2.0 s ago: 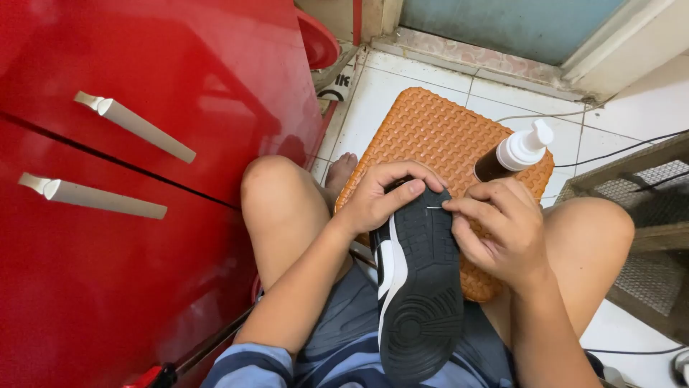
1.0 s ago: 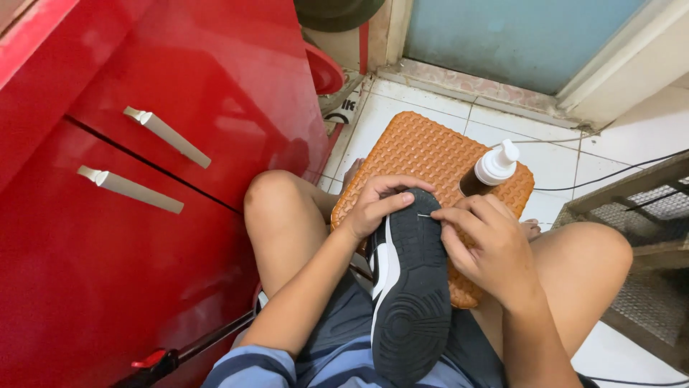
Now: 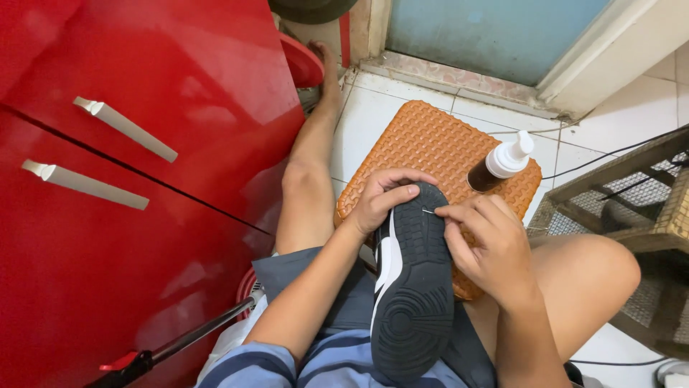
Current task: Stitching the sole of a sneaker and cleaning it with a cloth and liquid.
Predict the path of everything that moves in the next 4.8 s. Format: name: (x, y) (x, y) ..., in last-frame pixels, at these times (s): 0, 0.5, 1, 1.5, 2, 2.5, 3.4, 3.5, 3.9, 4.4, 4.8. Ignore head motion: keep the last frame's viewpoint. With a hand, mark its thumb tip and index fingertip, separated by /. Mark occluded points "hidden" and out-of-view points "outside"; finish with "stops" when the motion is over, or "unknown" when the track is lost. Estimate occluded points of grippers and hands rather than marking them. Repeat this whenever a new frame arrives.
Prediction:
black and white sneaker: (413, 278) (413, 273) (419, 270) (417, 278) (389, 282) (385, 284) stops
thin metal pick tool: (472, 221) (486, 208) (473, 190) (466, 196) (459, 203) (453, 205) stops
left hand: (413, 188)/(431, 177) (414, 191)/(430, 181) (418, 193)/(433, 180) (413, 186)/(438, 182) (405, 194)/(428, 197) (413, 185)/(427, 206) (414, 188)/(424, 205) stops
right hand: (450, 215)/(437, 213) (449, 218)/(439, 207) (448, 204)/(436, 196) (444, 212)/(432, 205) (434, 221)/(425, 211) (426, 220)/(415, 211) (420, 227)/(409, 217) stops

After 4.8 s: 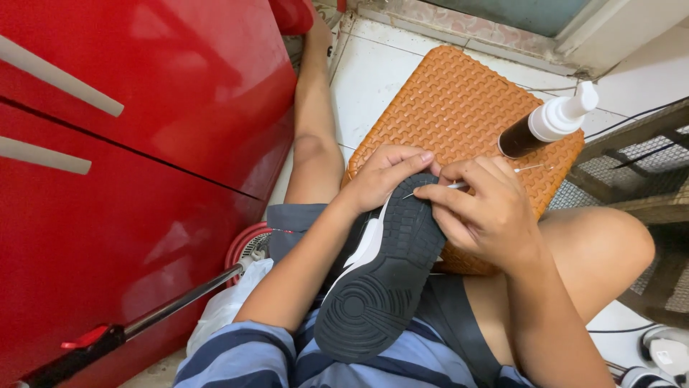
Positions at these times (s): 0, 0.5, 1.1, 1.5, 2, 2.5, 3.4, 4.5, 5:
black and white sneaker: (384, 265) (383, 265) (380, 263) (379, 266) (390, 277) (387, 241) (398, 166) (396, 160) (402, 159)
thin metal pick tool: (474, 181) (465, 181) (463, 186) (460, 191) hidden hidden (465, 179) stops
left hand: (426, 157)/(436, 175) (407, 209)/(425, 168) (396, 200)/(424, 170) (397, 183)/(426, 169) (379, 190)/(386, 175) (346, 199)/(401, 186) (342, 161)/(380, 135) (341, 154)/(384, 134) (347, 151)/(387, 135)
right hand: (434, 203)/(422, 192) (440, 192)/(427, 198) (434, 197)/(423, 202) (424, 203)/(420, 174) (417, 248)/(419, 224) (502, 179)/(472, 149) (450, 182)/(439, 163) (533, 138)/(563, 132) (519, 135)/(552, 102)

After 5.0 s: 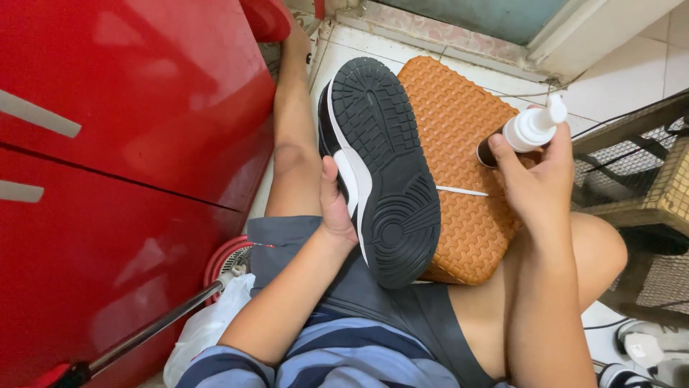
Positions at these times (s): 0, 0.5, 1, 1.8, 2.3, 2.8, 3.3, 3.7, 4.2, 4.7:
black and white sneaker: (384, 170) (386, 164) (388, 164) (389, 165) (392, 172) (381, 181) stops
thin metal pick tool: (452, 190) (452, 190) (452, 190) (452, 190) (452, 190) (464, 188) (479, 185) stops
brown foam bottle with white pump: (519, 135) (454, 185) (448, 184) (457, 174) (489, 139) (488, 149) stops
left hand: (327, 163)/(369, 145) (345, 154)/(376, 145) (354, 155)/(381, 147) (354, 154)/(382, 146) (340, 159)/(378, 149) (322, 167)/(368, 148) stops
right hand: (498, 145)/(529, 112) (437, 169)/(438, 177) (422, 165)/(441, 176) (443, 158)/(446, 168) (475, 140)/(532, 99) (431, 200)/(433, 192) (454, 174)/(454, 169) (440, 184)/(438, 184) (437, 184)/(427, 191) (434, 190)/(428, 193)

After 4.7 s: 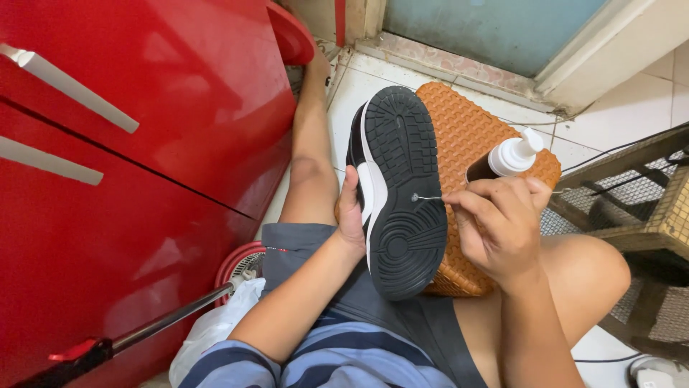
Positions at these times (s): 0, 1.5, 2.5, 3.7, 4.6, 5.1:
left hand: (344, 173)/(387, 161) (353, 167)/(387, 168) (346, 173)/(384, 163) (349, 170)/(378, 174) stops

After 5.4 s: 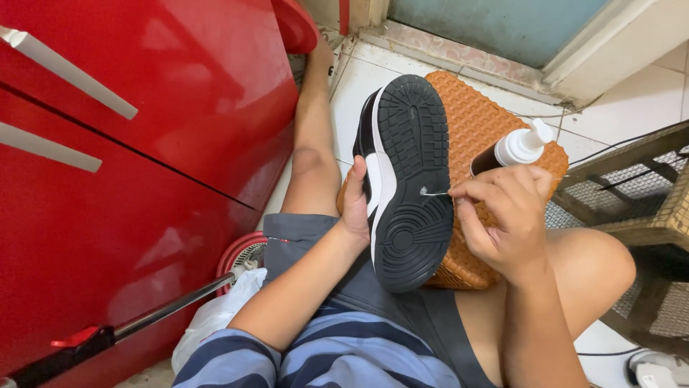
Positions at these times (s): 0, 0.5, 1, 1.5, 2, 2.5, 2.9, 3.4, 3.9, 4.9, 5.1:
left hand: (353, 160)/(378, 165) (349, 160)/(382, 162) (351, 162)/(390, 158) (352, 160)/(390, 155) (356, 163)/(395, 159) (352, 164)/(390, 158) (351, 163)/(392, 158) (348, 167)/(378, 164) (349, 164)/(388, 163) stops

